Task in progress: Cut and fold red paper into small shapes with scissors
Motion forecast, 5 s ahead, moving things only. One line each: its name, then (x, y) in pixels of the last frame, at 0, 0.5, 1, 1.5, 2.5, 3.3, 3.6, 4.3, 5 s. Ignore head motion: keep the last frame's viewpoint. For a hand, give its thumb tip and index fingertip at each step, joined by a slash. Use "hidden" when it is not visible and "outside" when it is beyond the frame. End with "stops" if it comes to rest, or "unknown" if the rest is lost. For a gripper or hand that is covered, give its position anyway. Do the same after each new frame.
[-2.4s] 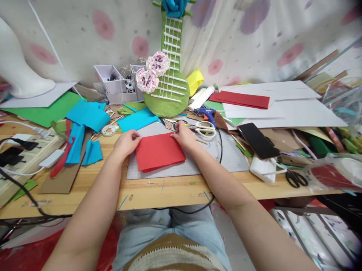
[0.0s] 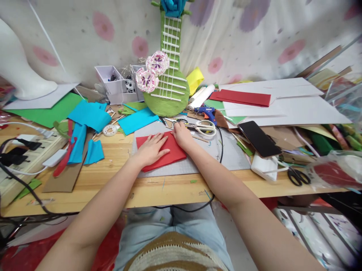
folded red paper: (162, 150) (162, 150) (162, 150) (160, 152) (156, 151) (158, 151) (156, 150) (158, 149) (155, 150)
left hand: (169, 150)/(168, 137) (171, 153)/(168, 138) (172, 154)/(168, 137) (166, 153)/(167, 138) (158, 167)/(154, 142) (158, 168)/(153, 141) (152, 171)/(141, 142) (171, 151)/(162, 137) (157, 159)/(143, 139)
right hand: (172, 132)/(173, 129) (173, 131)/(173, 128) (174, 131)/(174, 128) (154, 148)/(161, 134) (157, 152)/(163, 136) (163, 147)/(166, 134) (166, 146)/(167, 133) stops

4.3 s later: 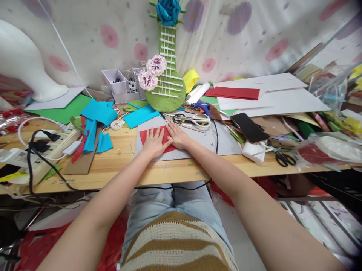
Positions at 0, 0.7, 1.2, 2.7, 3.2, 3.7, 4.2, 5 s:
folded red paper: (159, 140) (156, 140) (157, 141) (159, 133) (152, 134) (146, 128) (136, 121) (161, 129)
white-handled scissors: (193, 120) (193, 120) (193, 120) (193, 120) (193, 120) (193, 120) (179, 115) (189, 118)
left hand: (171, 140)/(162, 129) (158, 146)/(146, 131) (137, 135)/(130, 126) (153, 132)/(150, 129) (143, 132)/(143, 130) (137, 130)/(136, 127) (128, 128)/(126, 122) (148, 134)/(153, 136)
right hand: (166, 137)/(167, 126) (167, 137)/(167, 126) (167, 137)/(166, 126) (173, 127)/(172, 124) (175, 126)/(174, 126) (201, 123)/(199, 118) (176, 118)/(178, 122) (179, 114)/(176, 122)

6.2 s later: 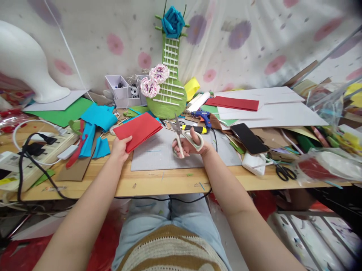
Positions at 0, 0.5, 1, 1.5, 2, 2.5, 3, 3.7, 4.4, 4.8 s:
folded red paper: (138, 131) (132, 129) (135, 128) (136, 124) (141, 126) (140, 125) (139, 125) (146, 129) (145, 128) (149, 132)
white-handled scissors: (182, 136) (177, 142) (173, 140) (174, 141) (174, 137) (175, 136) stops
left hand: (133, 137)/(129, 129) (129, 135)/(124, 128) (132, 135)/(126, 127) (132, 133)/(128, 127) (136, 134)/(131, 127) (136, 134)/(130, 126) (135, 132)/(130, 125) (141, 136)/(137, 128) (140, 136)/(135, 128) (143, 138)/(139, 130)
right hand: (186, 126)/(175, 145) (181, 129)/(170, 153) (175, 129)/(164, 150) (178, 128)/(166, 152) (181, 126)/(165, 147) (181, 125)/(171, 144) (179, 127)/(172, 145) (182, 125)/(169, 145) (177, 127)/(170, 143) (186, 125)/(170, 145)

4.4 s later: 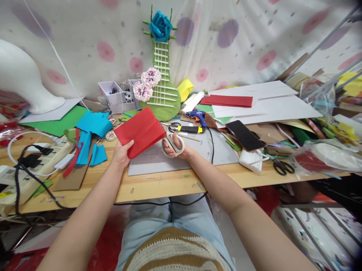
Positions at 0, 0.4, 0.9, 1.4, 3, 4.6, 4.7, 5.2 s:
folded red paper: (140, 132) (144, 136) (146, 137) (146, 138) (152, 132) (141, 139) (137, 140) (134, 138)
white-handled scissors: (170, 140) (171, 140) (172, 137) (172, 135) (178, 114) (181, 140) (180, 141) (175, 141)
left hand: (135, 140)/(130, 133) (138, 143)/(134, 135) (140, 143)/(136, 135) (140, 144)/(136, 136) (141, 119)/(145, 121) (137, 137)/(136, 132) (134, 137)/(134, 132) (130, 136)/(130, 131)
right hand: (172, 129)/(166, 146) (180, 127)/(165, 148) (178, 127)/(167, 147) (177, 125)/(167, 143) (164, 124)/(167, 122) (185, 129)/(178, 149) (186, 129)/(177, 152) (178, 129)/(170, 153)

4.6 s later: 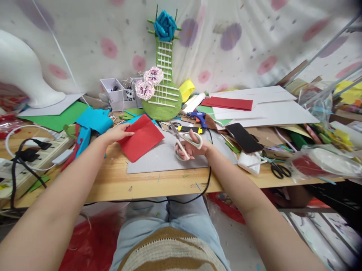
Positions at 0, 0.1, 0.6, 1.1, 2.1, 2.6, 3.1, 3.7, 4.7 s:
folded red paper: (141, 138) (137, 138) (134, 136) (134, 136) (135, 136) (141, 139) (141, 139) (139, 140) (145, 144)
white-handled scissors: (181, 139) (180, 141) (175, 141) (172, 144) (172, 144) (173, 141) (175, 139) (176, 140) (177, 144)
left hand: (137, 135)/(137, 130) (134, 134)/(134, 130) (130, 134)/(130, 129) (130, 134)/(131, 130) (132, 136)/(133, 132) (138, 137)/(139, 133) (137, 137)/(137, 132) (135, 138)/(136, 133) (141, 140)/(143, 136)
right hand: (186, 129)/(177, 149) (187, 129)/(177, 152) (179, 129)/(170, 152) (177, 131)/(167, 156) (177, 132)/(167, 156) (181, 128)/(169, 150) (182, 129)/(174, 147) (181, 133)/(176, 148) (186, 131)/(177, 154)

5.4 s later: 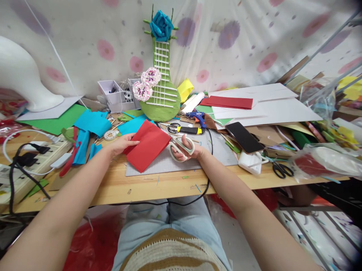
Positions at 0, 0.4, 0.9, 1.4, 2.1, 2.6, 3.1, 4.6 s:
white-handled scissors: (176, 143) (175, 142) (178, 143) (178, 142) (178, 141) (179, 142) (180, 143) (181, 131)
left hand: (142, 143)/(143, 138) (142, 143)/(143, 139) (144, 141)/(144, 137) (146, 142)/(146, 137) (144, 142)/(144, 138) (146, 141)/(146, 136) (147, 141)/(147, 136) (153, 150)/(155, 152)
right hand: (181, 134)/(175, 152) (181, 134)/(175, 151) (186, 130)/(176, 151) (185, 129)/(175, 151) (182, 131)/(177, 150) (186, 129)/(175, 151) (187, 128)/(176, 152) (170, 138)/(174, 138)

